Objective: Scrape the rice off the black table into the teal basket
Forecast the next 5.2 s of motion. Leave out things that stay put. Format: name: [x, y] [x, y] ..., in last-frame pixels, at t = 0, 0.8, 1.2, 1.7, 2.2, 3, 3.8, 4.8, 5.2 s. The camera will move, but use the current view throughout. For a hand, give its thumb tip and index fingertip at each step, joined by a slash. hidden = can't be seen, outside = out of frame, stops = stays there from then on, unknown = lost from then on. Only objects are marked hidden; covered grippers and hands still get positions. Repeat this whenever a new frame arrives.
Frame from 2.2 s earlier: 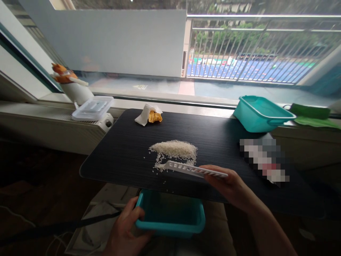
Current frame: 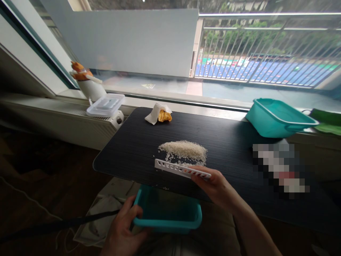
white slotted plastic scraper: [182, 170] [212, 178] [226, 174] [234, 191] [241, 193] [238, 200] [231, 201] [234, 183] [228, 192]
teal plastic basket: [168, 210] [174, 214] [188, 222] [190, 221] [190, 222] [189, 221] stops
left hand: [146, 220]/[140, 224] [151, 222]/[145, 226] [162, 228]/[158, 230] [163, 226]/[158, 228] [164, 227]/[159, 230] [164, 227]/[157, 230] [162, 227]/[156, 230] [160, 225]/[156, 228] [158, 224]/[155, 227]
right hand: [192, 176]/[185, 174] [221, 185]/[213, 179] [237, 183]/[227, 176] [247, 196]/[234, 190] [254, 202]/[241, 192] [251, 205]/[237, 200] [244, 205]/[231, 203] [244, 191]/[233, 184] [241, 196]/[229, 190]

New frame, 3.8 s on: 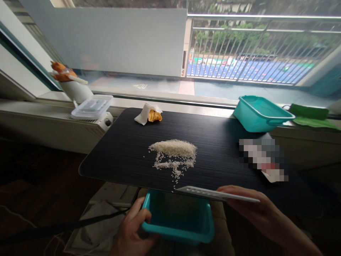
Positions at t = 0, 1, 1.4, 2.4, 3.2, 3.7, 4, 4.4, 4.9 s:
white slotted plastic scraper: [217, 195] [220, 178] [215, 186] [203, 184] [206, 185] [212, 181] [211, 189] [207, 183] [203, 180]
teal plastic basket: [178, 218] [177, 217] [177, 217] [170, 221] [171, 218] [175, 216] stops
left hand: [153, 227]/[147, 231] [151, 225]/[146, 229] [149, 225]/[146, 228] [145, 235]/[137, 238] [147, 232]/[138, 235] [149, 228]/[143, 227] [150, 228]/[145, 226] [152, 226]/[147, 225] [151, 225]/[146, 224]
right hand: [228, 197]/[217, 196] [228, 184]/[220, 178] [225, 190]/[215, 185] [216, 191]/[206, 188] [219, 192]/[208, 188] [224, 187]/[212, 182] [223, 195]/[211, 193] [219, 188]/[207, 186] [213, 184]/[203, 183]

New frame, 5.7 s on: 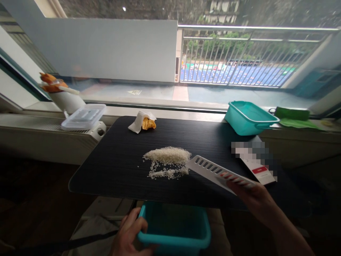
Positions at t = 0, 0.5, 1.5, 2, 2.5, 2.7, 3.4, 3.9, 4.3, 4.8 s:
white slotted plastic scraper: [218, 175] [219, 180] [221, 204] [214, 199] [211, 187] [207, 204] [204, 199] [199, 181] [196, 183] [202, 198]
right hand: [226, 182]/[218, 176] [229, 188]/[221, 182] [236, 206]/[226, 202] [229, 202]/[220, 198] [223, 193]/[213, 189] [221, 204]/[212, 200] [217, 198]/[208, 195] [209, 185]/[202, 182] [206, 187]/[198, 185] [213, 199]/[205, 195]

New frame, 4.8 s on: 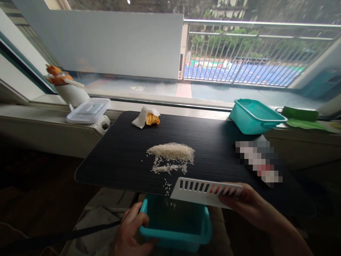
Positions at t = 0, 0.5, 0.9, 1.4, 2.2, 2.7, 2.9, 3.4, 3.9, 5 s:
white slotted plastic scraper: [206, 193] [197, 189] [212, 195] [178, 188] [176, 172] [184, 179] [185, 183] [175, 173] [193, 172] [219, 177]
teal plastic basket: [175, 222] [171, 220] [172, 220] [166, 218] [160, 215] [160, 216] [161, 216] [158, 216] [161, 217] [179, 223]
left hand: [149, 232]/[144, 233] [145, 232]/[141, 233] [145, 232]/[141, 232] [141, 232]/[136, 233] [137, 227]/[131, 229] [136, 227]/[130, 230] [136, 229]/[130, 230] [132, 229]/[126, 232] [135, 230]/[131, 231] [149, 234]/[148, 234]
right hand: [217, 194]/[209, 190] [209, 191]/[200, 188] [224, 197]/[216, 194] [190, 190]/[184, 190] [184, 177]/[178, 174] [193, 184]/[186, 182] [194, 186]/[188, 184] [185, 178]/[178, 177] [200, 179]/[194, 175] [229, 184]/[221, 179]

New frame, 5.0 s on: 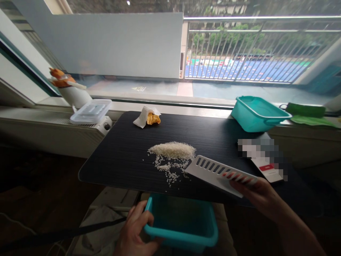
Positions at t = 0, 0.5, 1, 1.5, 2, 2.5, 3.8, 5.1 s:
white slotted plastic scraper: [220, 176] [215, 180] [221, 197] [211, 189] [205, 191] [208, 181] [204, 172] [191, 182]
teal plastic basket: [181, 222] [181, 222] [181, 222] [180, 221] [179, 221] [177, 220] [174, 218] [171, 217]
left hand: [151, 232]/[149, 232] [151, 232]/[150, 232] [153, 230]/[149, 231] [152, 230]/[148, 231] [150, 231]/[148, 231] [149, 232]/[145, 232] [146, 229]/[143, 230] [142, 231]/[139, 232]
right hand: [230, 183]/[222, 177] [226, 186]/[218, 182] [234, 198]/[225, 194] [223, 193]/[215, 190] [218, 194]/[210, 190] [219, 186]/[212, 182] [213, 178]/[206, 175] [201, 186]/[193, 185]

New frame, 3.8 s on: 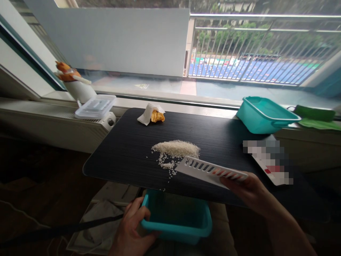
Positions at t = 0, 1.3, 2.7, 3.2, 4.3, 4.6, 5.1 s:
white slotted plastic scraper: [209, 172] [195, 181] [209, 152] [212, 165] [245, 193] [241, 192] [225, 180]
teal plastic basket: [177, 216] [173, 215] [180, 219] [181, 220] [190, 224] stops
left hand: [149, 226]/[146, 226] [145, 228]/[142, 228] [151, 230]/[149, 230] [153, 228]/[151, 228] [161, 229]/[158, 231] [162, 229]/[159, 230] [159, 230]/[157, 232]
right hand: [219, 179]/[211, 175] [206, 186]/[197, 184] [215, 155]/[208, 153] [224, 168]/[216, 166] [256, 201]/[244, 193] [248, 198]/[237, 192] [234, 184]/[224, 180]

